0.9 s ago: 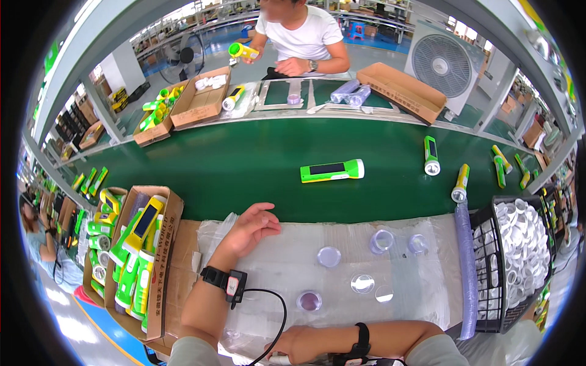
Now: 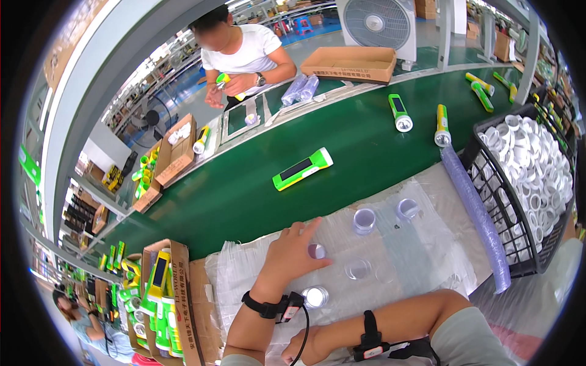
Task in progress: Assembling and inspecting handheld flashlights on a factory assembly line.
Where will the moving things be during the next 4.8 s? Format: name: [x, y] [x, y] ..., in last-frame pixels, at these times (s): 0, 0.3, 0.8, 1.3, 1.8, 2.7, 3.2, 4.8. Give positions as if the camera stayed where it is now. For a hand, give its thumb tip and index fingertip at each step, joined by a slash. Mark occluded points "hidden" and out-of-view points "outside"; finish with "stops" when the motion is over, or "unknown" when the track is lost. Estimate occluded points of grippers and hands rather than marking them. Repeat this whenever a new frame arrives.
white plastic ring: hidden hidden hidden [305, 362] [304, 360] [303, 361] [300, 364] [326, 360]
left hand: [328, 260]/[315, 219] [329, 265]/[326, 232] [319, 262]/[323, 247] [323, 263]/[325, 249] [318, 261]/[316, 249] [321, 261]/[324, 244] [320, 265]/[322, 249] [319, 266]/[318, 233]
right hand: [304, 360]/[295, 360] [308, 361]/[298, 362] [308, 360]/[299, 362] [310, 361]/[301, 361] [310, 358]/[300, 360] [311, 358]/[298, 362] [309, 363]/[300, 364] [327, 359]/[311, 360]

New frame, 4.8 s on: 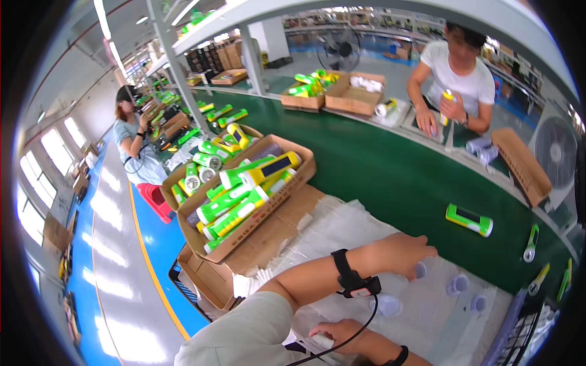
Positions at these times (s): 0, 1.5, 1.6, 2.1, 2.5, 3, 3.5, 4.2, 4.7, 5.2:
white plastic ring: [322, 341] hidden hidden hidden hidden hidden [310, 307] [330, 311] [335, 344] hidden
left hand: [410, 275]/[432, 253] [373, 307]/[393, 291] [375, 306]/[393, 291] [375, 297]/[384, 285] [366, 295]/[379, 285] [365, 295]/[381, 286] [352, 290]/[371, 262] [222, 222]/[227, 200] [269, 112]/[272, 105] [282, 114]/[290, 102]
right hand: [324, 342]/[312, 331] [310, 307]/[304, 304] [310, 305]/[304, 302] [313, 308]/[308, 307] [312, 306]/[305, 302] [318, 309]/[310, 303] [310, 309]/[306, 303] [321, 312]/[327, 315] [326, 342]/[323, 334] [317, 344]/[316, 336]

